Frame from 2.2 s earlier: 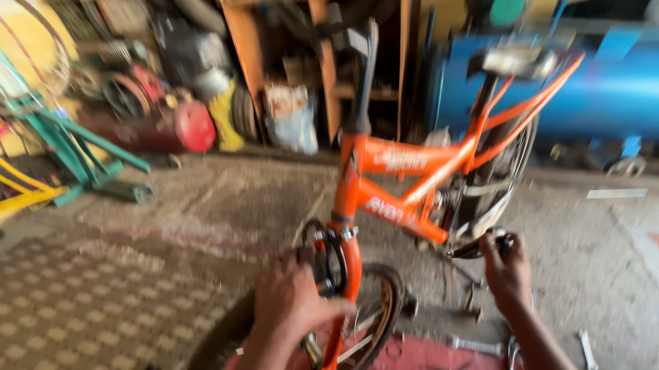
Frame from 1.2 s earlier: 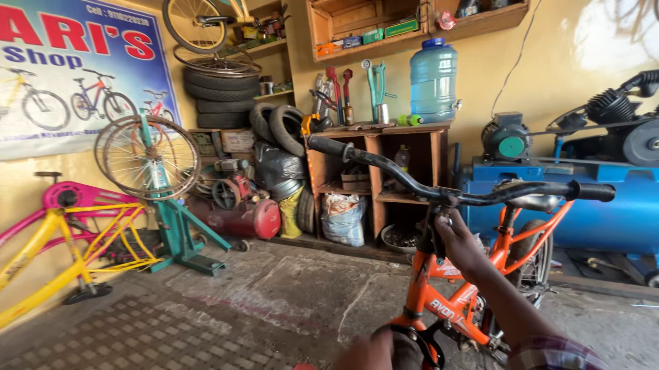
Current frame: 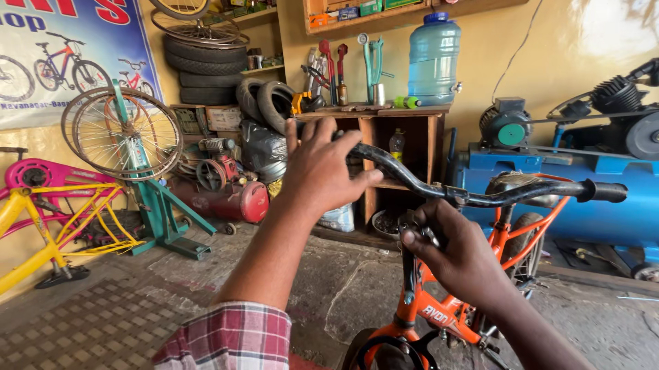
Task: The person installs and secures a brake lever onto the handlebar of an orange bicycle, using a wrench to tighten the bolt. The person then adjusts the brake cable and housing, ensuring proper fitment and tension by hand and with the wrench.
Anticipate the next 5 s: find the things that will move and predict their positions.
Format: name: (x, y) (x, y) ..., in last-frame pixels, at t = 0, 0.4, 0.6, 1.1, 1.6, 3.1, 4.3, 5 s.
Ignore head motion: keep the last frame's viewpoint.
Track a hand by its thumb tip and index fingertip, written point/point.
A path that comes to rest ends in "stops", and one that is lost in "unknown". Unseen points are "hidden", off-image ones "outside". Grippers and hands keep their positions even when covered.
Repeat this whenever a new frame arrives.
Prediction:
black brake lever: (411, 257) (375, 221) (351, 231) (332, 236) (329, 225) (344, 232) (350, 266) (337, 244)
small steel wrench: hidden (421, 196) (409, 203) (381, 220) (386, 241) (400, 227) (394, 241) (386, 226)
orange bicycle with black handlebar: (458, 303) (426, 305) stops
left hand: (377, 179)/(355, 137) (376, 176)/(358, 145) (391, 264)/(346, 190) (344, 244)/(329, 215) (335, 242)/(321, 216) (349, 247)/(338, 213) (339, 234)/(349, 248) (338, 257)/(346, 234)
right hand: (405, 237)/(419, 228) (383, 197)/(388, 201) (363, 201)/(360, 202) (359, 215)/(355, 231) (357, 233)/(364, 228) (373, 227)/(367, 233) (375, 238)/(368, 251) (367, 221)/(361, 238)

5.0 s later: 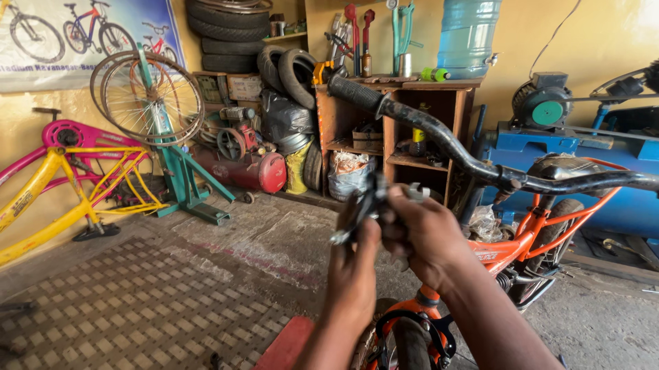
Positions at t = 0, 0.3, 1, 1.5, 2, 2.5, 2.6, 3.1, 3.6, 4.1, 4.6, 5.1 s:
black brake lever: (364, 209) (332, 220) (321, 237) (325, 192) (322, 173) (325, 172) (323, 173) (310, 145) (359, 180) (372, 141) (387, 141) (383, 131)
small steel wrench: (416, 193) (356, 210) (362, 199) (366, 189) (368, 183) (361, 190) (356, 196) (396, 163) (405, 121) (415, 68) (430, 83) (436, 86)
left hand: (366, 220)/(374, 199) (317, 228)/(342, 215) (302, 225)/(325, 236) (335, 172)/(329, 200) (341, 163)/(332, 183) (330, 148)/(321, 168) (324, 145)/(318, 161) (296, 123)/(309, 143) (297, 179)/(330, 167) (347, 136)/(389, 151) (383, 136)/(386, 143) (371, 117)/(372, 133)
right hand: (395, 188)/(388, 205) (340, 216)/(333, 211) (364, 232)/(377, 234) (374, 196)/(370, 183) (370, 192)/(367, 174) (340, 203)/(369, 197) (335, 208)/(367, 201) (379, 170)/(397, 165) (363, 121)/(378, 139) (399, 91)/(388, 84) (411, 93)/(421, 95) (413, 100)/(417, 103)

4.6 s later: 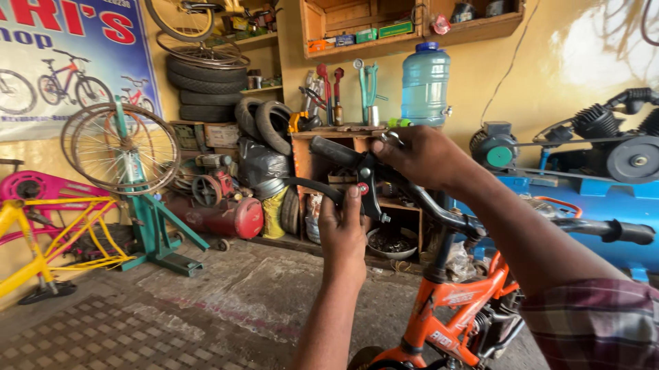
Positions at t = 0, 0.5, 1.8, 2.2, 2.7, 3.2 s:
black brake lever: (358, 190) (354, 182) (382, 118) stops
small steel wrench: (392, 139) (398, 141) (416, 128) (416, 130) (415, 135) (425, 129)
left hand: (354, 186)/(358, 192) (341, 172)/(344, 185) (361, 163)/(365, 173) (358, 153)/(362, 164) (361, 153)/(366, 165) (354, 163)/(364, 167)
right hand: (376, 148)/(386, 148) (379, 153)/(383, 155) (385, 131)/(382, 141) (384, 138)/(380, 156) (377, 149)/(371, 154) (382, 144)/(382, 143)

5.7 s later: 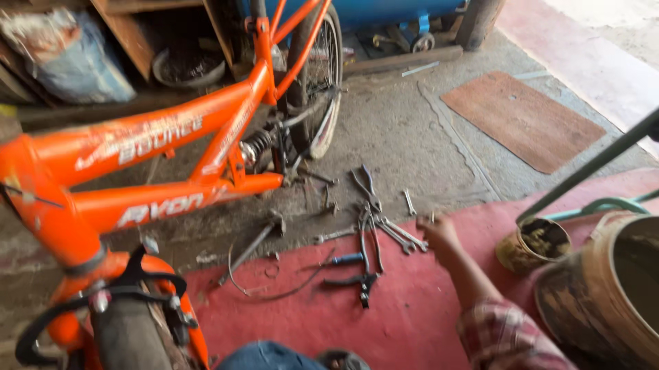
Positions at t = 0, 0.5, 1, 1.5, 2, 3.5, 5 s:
small steel wrench: (429, 218) (394, 232) hidden hidden hidden hidden hidden
right hand: (418, 217)/(418, 220) (397, 244)/(399, 242) (344, 106)/(329, 97) unknown

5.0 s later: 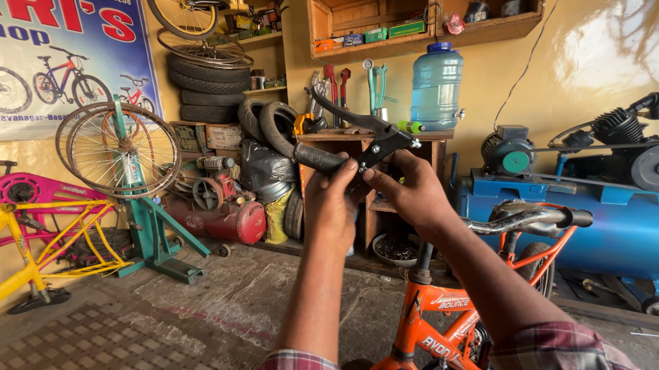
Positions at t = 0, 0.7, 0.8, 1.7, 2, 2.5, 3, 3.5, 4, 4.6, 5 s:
orange bicycle with black handlebar: (451, 305) (455, 310) (454, 309) (448, 320) stops
left hand: (348, 164)/(343, 155) (359, 162)/(349, 155) (357, 163)/(349, 158) (358, 165)/(351, 162) stops
right hand: (367, 176)/(370, 171) (397, 176)/(393, 162) (407, 178)/(401, 159) (368, 182)/(371, 169) (368, 184)/(372, 172) (365, 184)/(373, 179) (377, 179)/(378, 162) (366, 180)/(370, 164) (372, 179)/(374, 171) stops

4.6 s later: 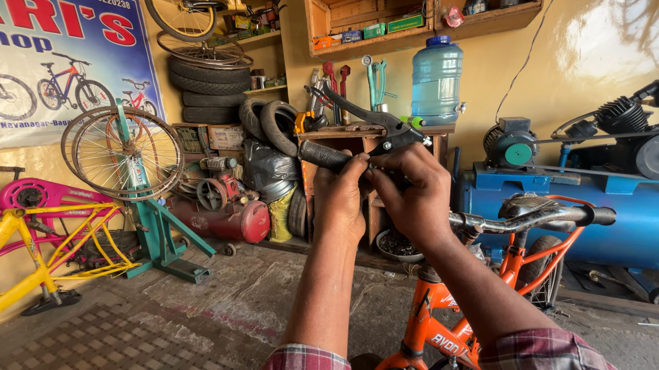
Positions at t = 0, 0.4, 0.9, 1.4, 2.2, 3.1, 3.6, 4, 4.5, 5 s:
right hand: (373, 171)/(378, 161) (372, 172)/(376, 163) (405, 159)/(402, 157) (413, 154)/(410, 155) (392, 172)/(398, 169) (398, 169)/(398, 177) (397, 171)/(391, 163) (375, 175)/(374, 158) (371, 171)/(381, 163) (378, 172)/(377, 162)

